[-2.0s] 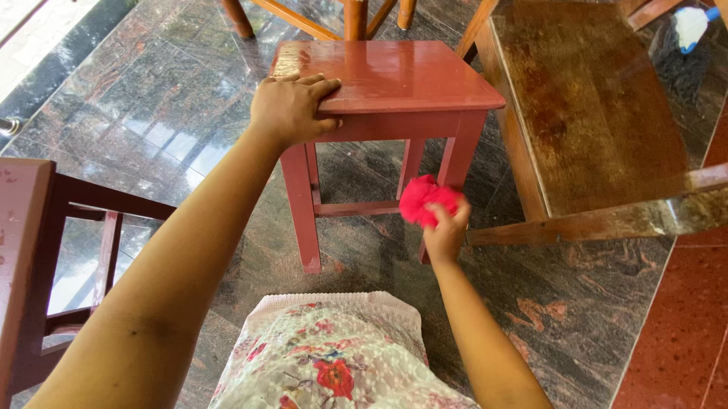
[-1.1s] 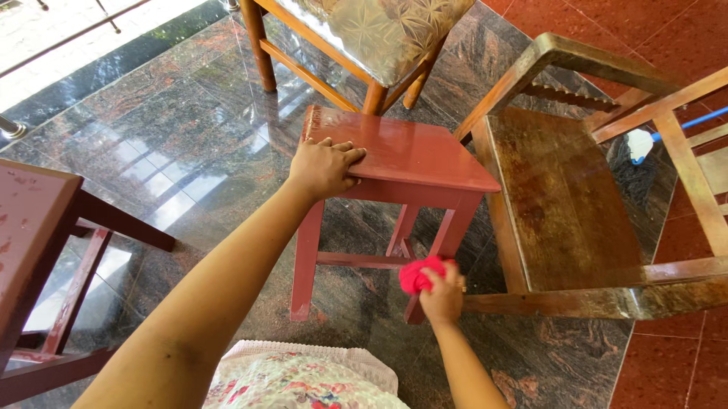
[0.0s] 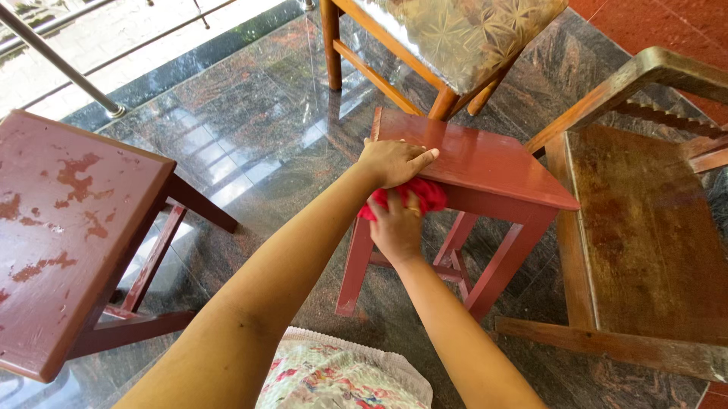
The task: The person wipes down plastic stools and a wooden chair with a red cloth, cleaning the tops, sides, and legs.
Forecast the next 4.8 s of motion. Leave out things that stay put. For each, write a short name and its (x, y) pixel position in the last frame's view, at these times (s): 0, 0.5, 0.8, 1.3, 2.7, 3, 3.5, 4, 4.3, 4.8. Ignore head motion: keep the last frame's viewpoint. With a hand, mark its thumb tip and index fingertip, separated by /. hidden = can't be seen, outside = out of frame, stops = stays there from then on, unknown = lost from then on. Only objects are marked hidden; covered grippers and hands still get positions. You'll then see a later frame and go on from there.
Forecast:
red cloth: (412, 198) (380, 216) (387, 236) (396, 222) (405, 206) (460, 207) (475, 245) (505, 303) (548, 313) (520, 294)
red-brown stool: (461, 187) (465, 186) (467, 184) (469, 185) (468, 183) (467, 182) (470, 197) (467, 231) (465, 254) (451, 229)
left hand: (435, 157)/(425, 159) (436, 169)/(434, 156) (433, 192)/(438, 155) (434, 197)/(437, 158) (418, 149)/(419, 157) (421, 158)/(419, 151) (405, 212)/(424, 185) (407, 165)/(379, 140) (401, 197)/(365, 185) (381, 209)/(347, 211)
right hand: (375, 216)/(372, 192) (382, 215)/(378, 208) (367, 265)/(366, 263) (372, 250)/(366, 245) (388, 215)/(383, 190) (468, 225)/(472, 199) (505, 212)/(523, 212) (516, 282)/(521, 274) (533, 294)/(532, 284) (492, 283)/(492, 275)

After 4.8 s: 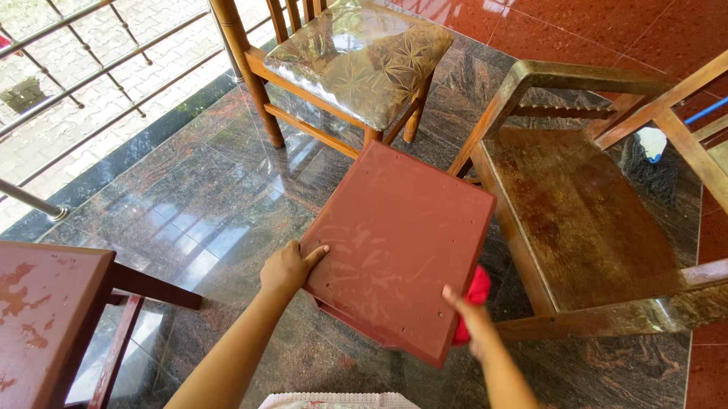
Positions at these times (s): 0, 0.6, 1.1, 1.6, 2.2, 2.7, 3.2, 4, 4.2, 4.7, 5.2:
red cloth: (475, 295) (505, 246) (512, 235) (395, 240) (431, 260) (391, 317) (390, 292) (382, 301) (383, 303) (387, 308) (391, 313)
red-brown stool: (398, 250) (421, 214) (417, 207) (431, 209) (429, 204) (428, 207) (429, 204) (420, 192) stops
left hand: (328, 247)/(298, 256) (358, 193)/(341, 178) (369, 182)/(369, 177) (376, 183)/(372, 179) (397, 227)/(388, 182) (397, 231)/(387, 188) (394, 227)/(387, 186) (405, 228)/(391, 200) stops
right hand: (447, 292)/(449, 283) (493, 219)/(484, 219) (489, 261)/(514, 244) (383, 255)/(376, 246) (403, 267)/(396, 244) (380, 341)/(393, 320) (379, 304)/(385, 282) (372, 318)/(376, 299) (362, 260)/(381, 253) (373, 250)/(377, 226) (367, 279)/(377, 258)

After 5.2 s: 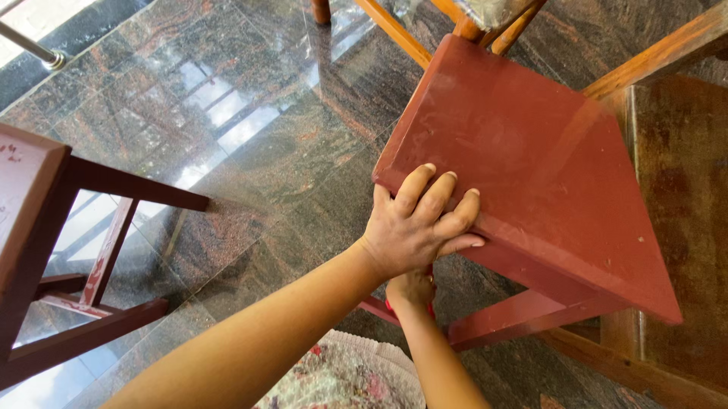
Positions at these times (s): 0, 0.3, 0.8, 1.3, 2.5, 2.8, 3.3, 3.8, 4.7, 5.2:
red cloth: (412, 304) (410, 285) (409, 260) (400, 292) (514, 318) (438, 353) (385, 339) outside (381, 377) (399, 380)
red-brown stool: (526, 191) (534, 190) (527, 253) (514, 249) (513, 248) (522, 245) (508, 260) (469, 305) (413, 307) (376, 297)
left hand: (482, 238)/(476, 194) (480, 236)/(473, 192) (482, 249)/(469, 201) (497, 201)/(486, 155) (497, 211)/(494, 153) (502, 212)/(496, 154) (474, 239)/(463, 188) (423, 302)/(422, 263) (357, 329)/(326, 257) (407, 351)/(448, 333)
right hand: (391, 255)/(410, 229) (400, 200)/(421, 177) (409, 208)/(428, 186) (394, 296)/(408, 286) (488, 321)/(516, 305) (426, 355)/(440, 334) (386, 356)/(389, 330) outside (374, 356)/(413, 335) (404, 365)/(429, 354)

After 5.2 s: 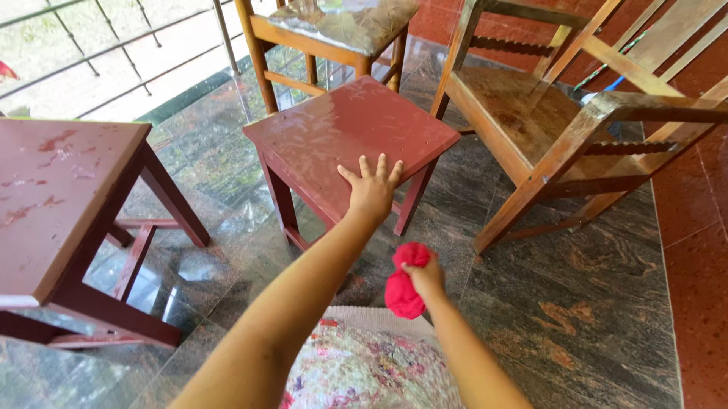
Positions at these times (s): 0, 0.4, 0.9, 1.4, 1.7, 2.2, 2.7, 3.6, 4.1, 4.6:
red cloth: (406, 282) (441, 216) (350, 236) (395, 257) (351, 256) (349, 230) (340, 241) (308, 248) (388, 192) (415, 192)
red-brown stool: (350, 153) (324, 158) (284, 155) (289, 143) (294, 135) (304, 149) (293, 139) (285, 133) (280, 139) (268, 129)
left hand: (385, 191)/(399, 161) (318, 213)/(338, 182) (284, 155)/(257, 143) (301, 144)/(266, 120) (282, 139)/(256, 111) (280, 140)/(253, 114) (314, 139)/(293, 119) (335, 147)/(302, 116) (335, 165)/(309, 124) (333, 149)/(315, 117)
right hand: (404, 263)/(418, 249) (455, 204)/(450, 199) (347, 228)/(346, 216) (398, 244)/(397, 242) (355, 252)/(354, 242) (352, 227)/(350, 215) (338, 237)/(337, 225) (306, 226)/(305, 219) (393, 180)/(392, 177) (440, 178)/(424, 170)

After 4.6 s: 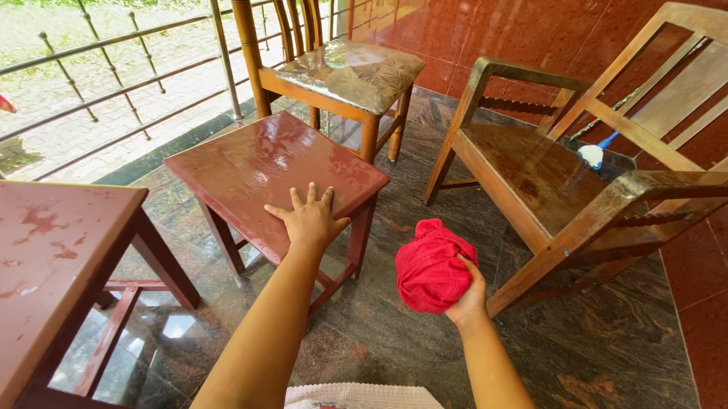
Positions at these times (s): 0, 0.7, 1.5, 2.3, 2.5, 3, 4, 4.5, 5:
red cloth: (433, 268) (426, 259) (516, 213) (516, 203) (516, 204) (513, 193) (416, 128) (498, 201) (514, 208)
red-brown stool: (279, 187) (218, 162) (157, 167) stops
wooden chair with patterned cushion: (346, 77) (346, 77) (346, 77) (350, 62) (348, 67) (356, 90) (359, 110) (370, 102) (391, 98)
left hand: (348, 222)/(330, 187) (275, 169)/(255, 141) (330, 149)/(314, 128) (372, 105)/(365, 83) (366, 114)/(360, 92) (356, 152)/(353, 128) (346, 178)/(326, 164) (350, 162)/(307, 155) (396, 170)/(348, 162)
right hand: (462, 256)/(443, 243) (449, 248)/(432, 238) (534, 201)/(521, 194) (522, 195)/(528, 191) (523, 197)/(530, 193) (522, 177)/(520, 175) (438, 115)/(420, 110) (503, 176)/(488, 177) (515, 181)/(504, 185)

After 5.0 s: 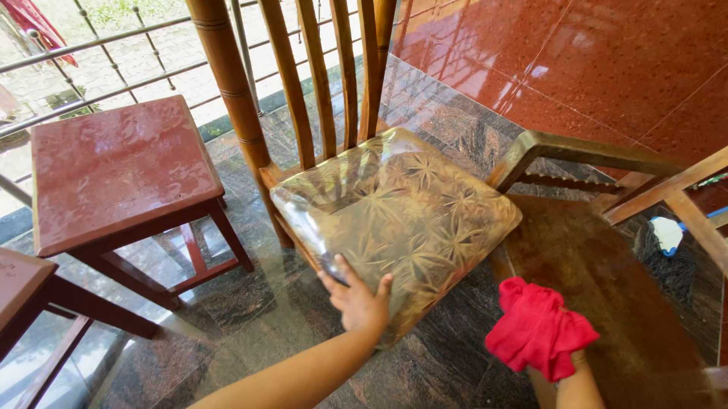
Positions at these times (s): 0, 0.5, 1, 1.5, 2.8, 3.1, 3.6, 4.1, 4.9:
red cloth: (537, 329) (475, 265) (311, 219) (321, 224) (369, 192) (224, 23) outside outside (181, 10)
wooden chair with patterned cushion: (392, 218) (375, 240) (358, 249) (358, 249) (317, 209) (271, 264) (233, 263) (225, 260) (247, 267)
left hand: (392, 276)/(335, 255) (404, 255)/(383, 252) (315, 218)/(303, 189) (291, 207)/(290, 213) (250, 96)/(214, 77) (237, 167)/(206, 141) (240, 161)/(221, 129) (238, 163)/(215, 127) (240, 163)/(216, 125)
right hand: (546, 298)/(532, 291) (494, 230)/(472, 212) (321, 249)/(335, 192) (360, 209)/(369, 186) (376, 183)/(417, 162) (176, 81)/(272, 1) outside outside (154, 42)/outside

